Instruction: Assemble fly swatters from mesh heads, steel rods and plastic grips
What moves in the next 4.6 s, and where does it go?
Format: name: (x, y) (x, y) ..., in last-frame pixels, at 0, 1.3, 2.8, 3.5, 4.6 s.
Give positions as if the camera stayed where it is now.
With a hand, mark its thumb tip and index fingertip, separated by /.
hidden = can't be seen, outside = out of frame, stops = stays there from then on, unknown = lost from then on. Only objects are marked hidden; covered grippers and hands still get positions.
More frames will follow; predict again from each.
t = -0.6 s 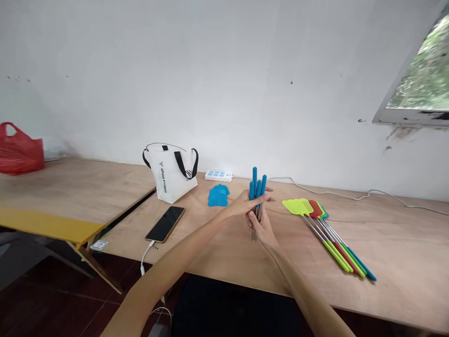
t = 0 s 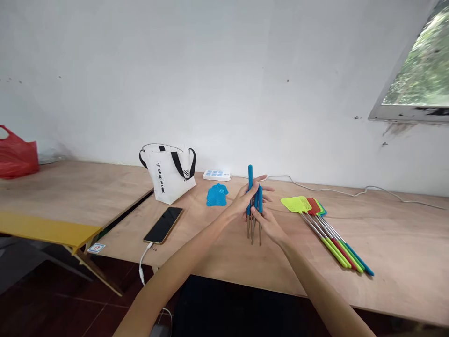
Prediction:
bunch of steel rods with blue grips: (255, 206) (260, 212) (243, 215) (244, 216) hidden
stack of red and yellow mesh heads: (300, 204) (300, 204) (300, 204) (303, 203) (235, 210)
bunch of steel rods with red and yellow grips: (329, 241) (329, 241) (329, 241) (326, 239) (274, 230)
left hand: (261, 183)/(268, 175) (265, 205)/(276, 202) (244, 210)/(250, 212) (233, 219)/(242, 217) (229, 205)/(255, 219)
right hand: (251, 208)/(246, 215) (254, 220)/(250, 223) (299, 214)/(301, 206) (315, 223)/(314, 219) (259, 225)/(248, 222)

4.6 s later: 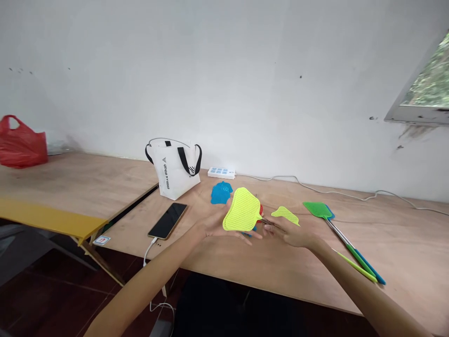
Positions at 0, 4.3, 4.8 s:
stack of red and yellow mesh heads: (243, 210) (224, 209) (220, 201)
bunch of steel rods with red and yellow grips: (286, 232) hidden (304, 249)
left hand: (238, 204)/(263, 219) (233, 219)/(234, 207) (229, 212)/(233, 206)

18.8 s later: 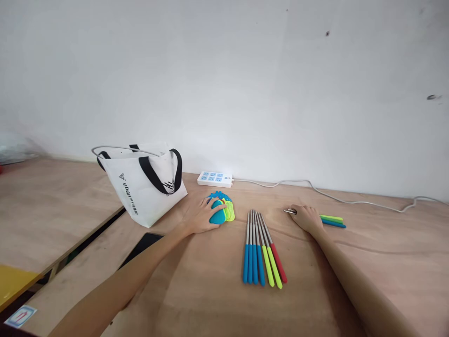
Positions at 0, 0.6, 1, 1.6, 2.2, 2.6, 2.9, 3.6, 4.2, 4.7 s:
stack of red and yellow mesh heads: hidden hidden (222, 200) (216, 207) (216, 207) (215, 205) (218, 207) stops
stack of blue, green and yellow mesh heads: (221, 212) (220, 204) (222, 212) (221, 230) (219, 235) (213, 237) (213, 237) (213, 241) (221, 220) (224, 216)
three steel rods with yellow, green and blue grips: (316, 218) (316, 218) (316, 217) (319, 243) (329, 253) (333, 257) (338, 269) (330, 265) stops
left hand: (219, 223)/(227, 207) (219, 216)/(226, 199) (226, 227)/(231, 207) (227, 247)/(232, 229) (227, 251)/(227, 230) (211, 208)/(202, 198) (216, 206)/(208, 198) (218, 211)/(212, 202) (213, 202)/(211, 209) (214, 204)/(210, 213)
right hand: (291, 212)/(291, 211) (291, 213)/(289, 212) (292, 213)/(290, 212) (293, 238)/(288, 236) (299, 245)/(297, 244) (298, 262)/(304, 259) (309, 282)/(301, 266) (213, 246)/(223, 223) (226, 221)/(224, 207) (231, 215)/(231, 203)

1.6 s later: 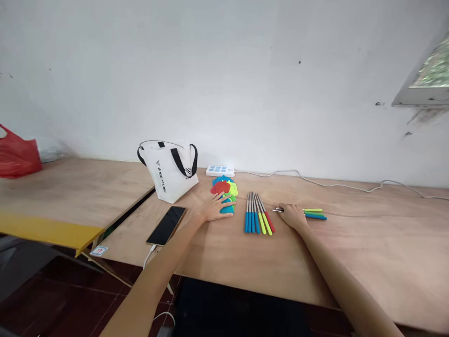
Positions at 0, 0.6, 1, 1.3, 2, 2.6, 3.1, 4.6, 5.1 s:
stack of red and yellow mesh heads: (223, 188) (223, 188) (221, 188) (224, 188) (224, 187) (226, 179) stops
stack of blue, green and yellow mesh heads: (227, 206) (226, 208) (221, 210) (221, 210) (221, 213) (226, 199) (229, 195) (227, 198) (225, 209)
three steel rods with yellow, green and blue grips: (301, 213) (307, 217) (309, 217) (310, 222) (305, 220) stops
left hand: (232, 215)/(235, 205) (232, 217)/(232, 204) (218, 190)/(210, 184) (222, 189)/(215, 184) (224, 192)/(218, 187) (220, 185)/(218, 191) (221, 186)/(218, 194) (221, 185)/(221, 186) (218, 190)/(216, 191)
right hand: (282, 210)/(279, 210) (286, 214)/(285, 214) (285, 223)/(289, 222) (290, 232)/(286, 226) (222, 214)/(228, 200) (231, 199)/(228, 189) (234, 193)/(234, 185) (229, 191)/(230, 191) (229, 201)/(230, 194)

